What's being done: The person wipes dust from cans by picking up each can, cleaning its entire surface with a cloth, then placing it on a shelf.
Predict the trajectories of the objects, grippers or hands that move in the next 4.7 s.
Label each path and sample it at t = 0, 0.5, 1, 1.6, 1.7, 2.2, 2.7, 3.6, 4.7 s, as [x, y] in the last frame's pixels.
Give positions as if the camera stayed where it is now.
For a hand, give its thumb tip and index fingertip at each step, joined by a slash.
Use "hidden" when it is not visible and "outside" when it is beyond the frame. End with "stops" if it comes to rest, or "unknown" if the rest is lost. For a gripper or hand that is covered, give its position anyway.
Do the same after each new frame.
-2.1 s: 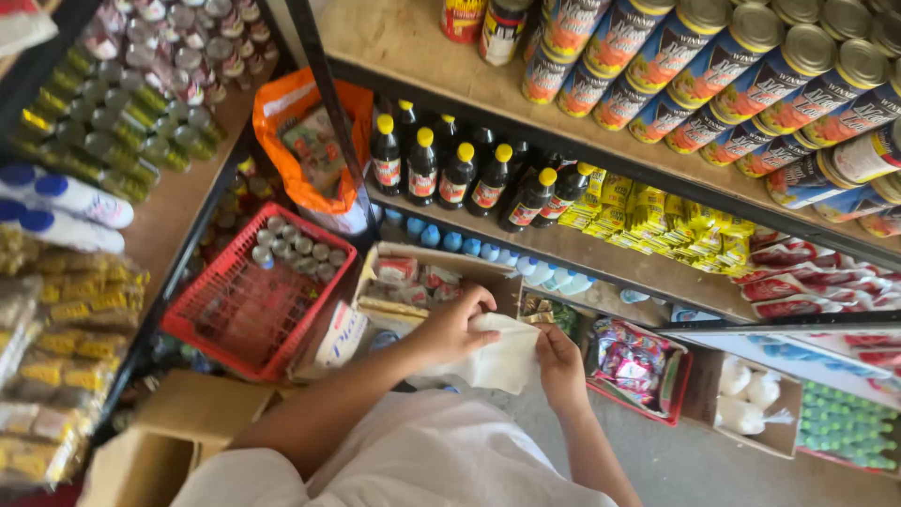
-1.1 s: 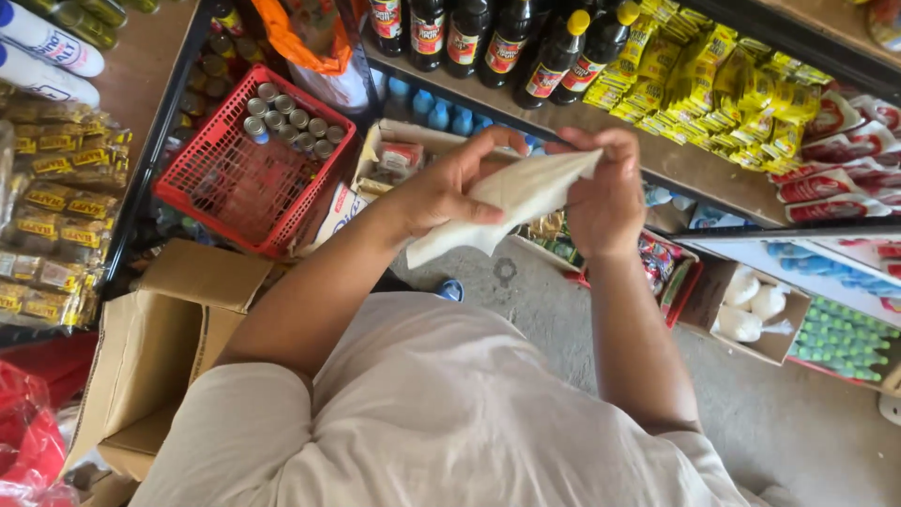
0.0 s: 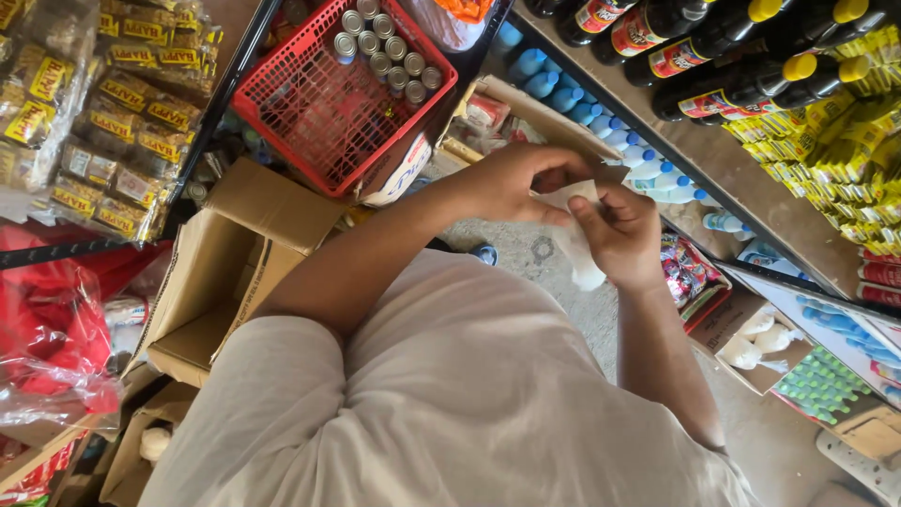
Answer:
white cloth: [577, 232] [555, 198] [573, 234] [569, 190] [564, 183] [553, 205] [575, 279] [641, 200] [821, 437]
blue Winner meat loaf can: [345, 48] [345, 48] [345, 48] [345, 48] [345, 48] [345, 48] [329, 16] [601, 51] outside
left hand: [566, 226]/[589, 171] [556, 174]/[545, 171] [606, 190]/[601, 187] [515, 148]/[518, 152] [486, 150]/[498, 152] [350, 87]/[339, 84] [353, 61]/[328, 36] [568, 69]/[598, 90] [794, 376]/[823, 376]
right hand: [573, 202]/[570, 203] [591, 177]/[579, 183] [571, 278]/[562, 249] [633, 200]/[608, 166] [629, 196]/[597, 169] [610, 206]/[563, 188] [628, 271]/[597, 265] [640, 227]/[668, 203] [741, 489]/[831, 449]

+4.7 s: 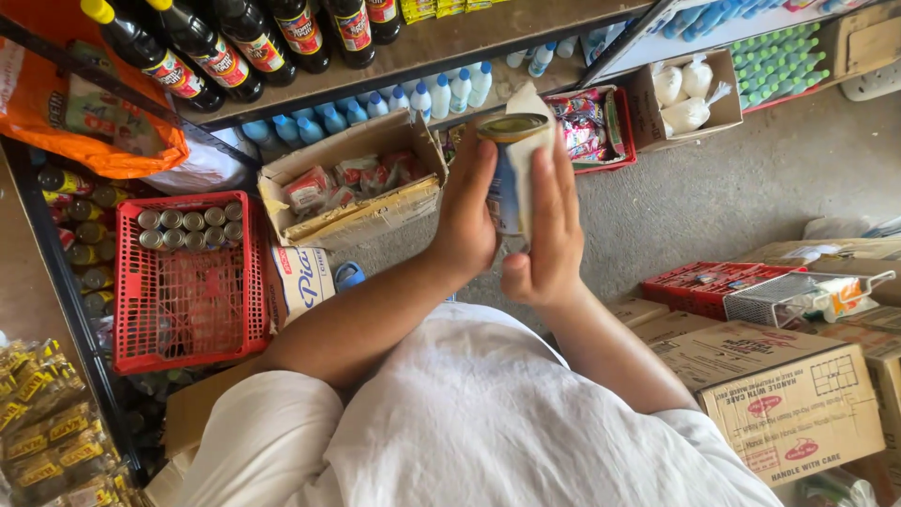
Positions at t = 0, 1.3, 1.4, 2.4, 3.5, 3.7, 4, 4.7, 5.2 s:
white cloth: [527, 162] [524, 209] [516, 200] [534, 199] [506, 223] [522, 238] [506, 212] [520, 246] [504, 225]
right hand: [527, 254]/[558, 154] [527, 289]/[587, 197] [523, 281]/[554, 185] [524, 265]/[555, 163] [493, 276]/[523, 184] [518, 260]/[546, 158] [493, 270]/[527, 173] [518, 275]/[536, 182] [493, 282]/[513, 189]

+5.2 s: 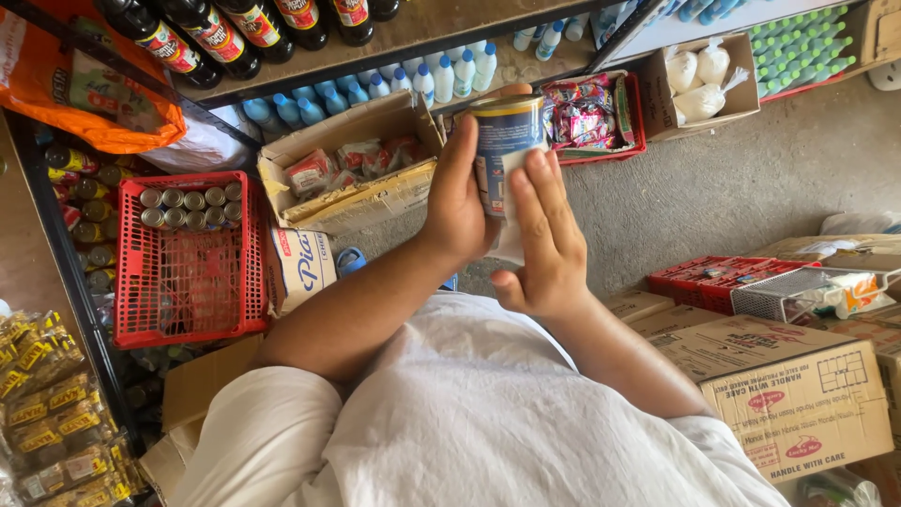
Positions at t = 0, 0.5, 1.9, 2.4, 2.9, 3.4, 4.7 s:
white cloth: [510, 211] [508, 193] [367, 175] [268, 177] [265, 190] [306, 185] [486, 224]
blue Winner meat loaf can: [508, 152] [508, 148] [382, 152] [276, 150] [269, 158] [291, 154] [477, 155]
left hand: [472, 127]/[518, 104] [476, 125]/[512, 101] [337, 135]/[376, 103] [234, 131]/[267, 86] [225, 129]/[271, 98] [266, 137]/[291, 87] [443, 129]/[475, 90]
right hand: [495, 270]/[521, 173] [490, 254]/[531, 155] [349, 235]/[370, 142] [257, 234]/[280, 143] [245, 248]/[279, 159] [280, 237]/[329, 143] [470, 277]/[499, 173]

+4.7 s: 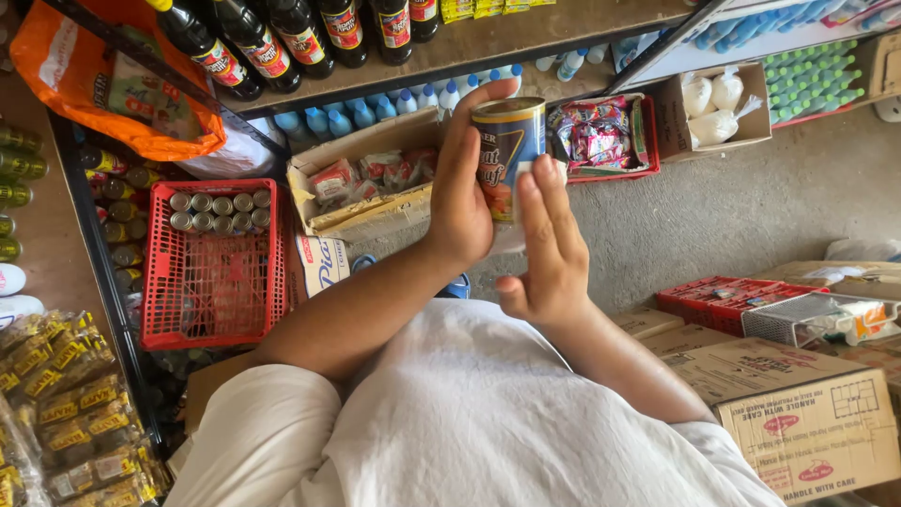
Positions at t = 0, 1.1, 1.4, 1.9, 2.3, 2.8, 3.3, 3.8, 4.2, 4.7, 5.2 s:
white cloth: [515, 225] [597, 243] [598, 223] [602, 215] [600, 206] [594, 225] [592, 205] [590, 190] [596, 185] [561, 217] [514, 181]
blue Winner meat loaf can: [508, 158] [600, 167] [607, 171] [596, 180] [585, 178] [580, 172] [583, 133] [574, 121] [582, 136] [565, 128] [502, 131]
left hand: [477, 131]/[507, 95] [580, 139]/[602, 114] [593, 150]/[611, 121] [573, 163]/[605, 135] [549, 161]/[590, 125] [520, 132]/[584, 132] [551, 115]/[559, 103] [536, 114]/[547, 111] [548, 121]/[568, 118] [520, 106]/[553, 105] [471, 116]/[510, 113]
right hand: [500, 277]/[528, 176] [590, 281]/[633, 171] [583, 266]/[638, 159] [600, 245]/[640, 137] [608, 231]/[621, 130] [598, 242]/[577, 166] [574, 247]/[662, 155] [578, 275]/[587, 170] [585, 261]/[597, 165] [571, 245]/[578, 175] [516, 171]/[530, 110]

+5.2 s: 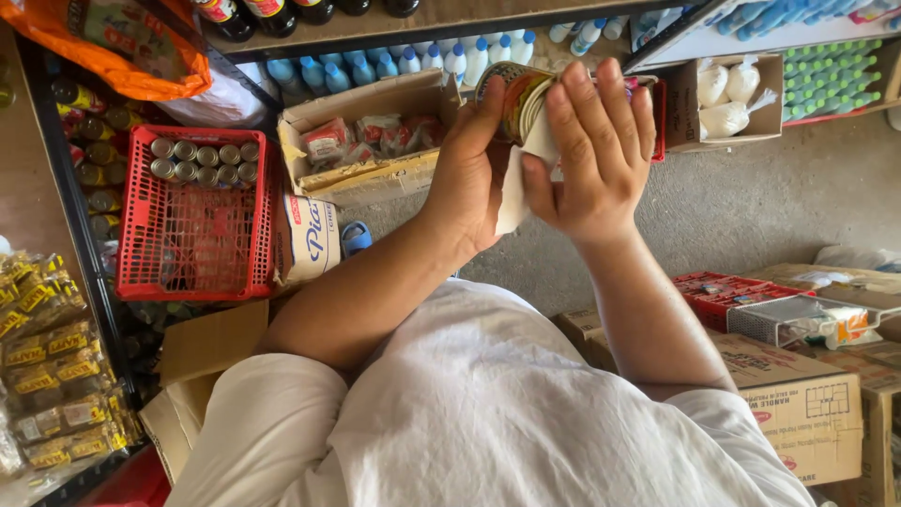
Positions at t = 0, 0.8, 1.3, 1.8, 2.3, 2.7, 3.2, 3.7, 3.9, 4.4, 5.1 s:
white cloth: [527, 162] [385, 118] [376, 59] [361, 63] [347, 159] [408, 183] [444, 55] [421, 94] [441, 66] [425, 95] [445, 94]
blue Winner meat loaf can: [521, 104] [369, 66] [304, 39] [298, 46] [311, 26] [342, 80] [394, 104] [396, 94] [415, 121] [418, 167] [401, 120]
left hand: [489, 84]/[531, 85] [331, 57]/[356, 54] [290, 53]/outside [273, 40]/[299, 20] [313, 58]/outside [377, 106]/[298, 7] [426, 131]/[395, 47] [431, 149]/[419, 34] [426, 177]/[444, 66] [400, 184]/[445, 146] [410, 157]/[420, 18]
right hand: [530, 151]/[555, 84] [380, 110]/[401, 40] [360, 107]/[404, 53] [334, 111]/[356, 69] [384, 116]/[379, 91] [471, 118]/[435, 84] [420, 200]/[438, 122] [445, 240]/[441, 121] [462, 196]/[473, 91] [499, 217]/[427, 115] [450, 141]/[466, 128]

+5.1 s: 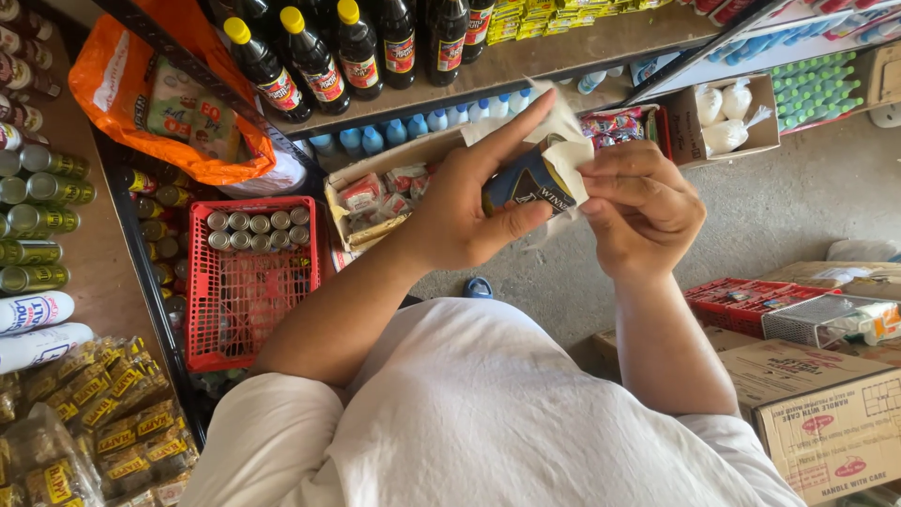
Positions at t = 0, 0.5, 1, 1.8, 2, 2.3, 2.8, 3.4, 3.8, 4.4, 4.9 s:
white cloth: [566, 158] [562, 211] [586, 201] [575, 220] [560, 237] [556, 216] [585, 202] [680, 156] [667, 210] [507, 164] [406, 223]
blue Winner meat loaf can: [535, 186] [532, 178] [547, 202] [548, 187] [532, 198] [527, 191] [550, 225] [658, 175] [662, 171] [486, 150] [395, 124]
left hand: [550, 218]/[545, 99] [536, 214]/[514, 83] [558, 216]/[530, 96] [565, 214]/[553, 111] [538, 191]/[569, 149] [543, 222]/[528, 114] [553, 216]/[560, 161] [682, 204]/[624, 123] [682, 190]/[638, 120] [483, 160]/[476, 110] [416, 163]/[379, 67]
right hand: [576, 197]/[586, 185] [569, 174]/[582, 169] [594, 202]/[601, 188] [583, 186]/[595, 187] [575, 167]/[583, 170] [574, 179]/[572, 179] [607, 229]/[602, 210] [720, 188]/[723, 110] [690, 248]/[687, 151] [535, 189]/[539, 83] [472, 134]/[416, 116]

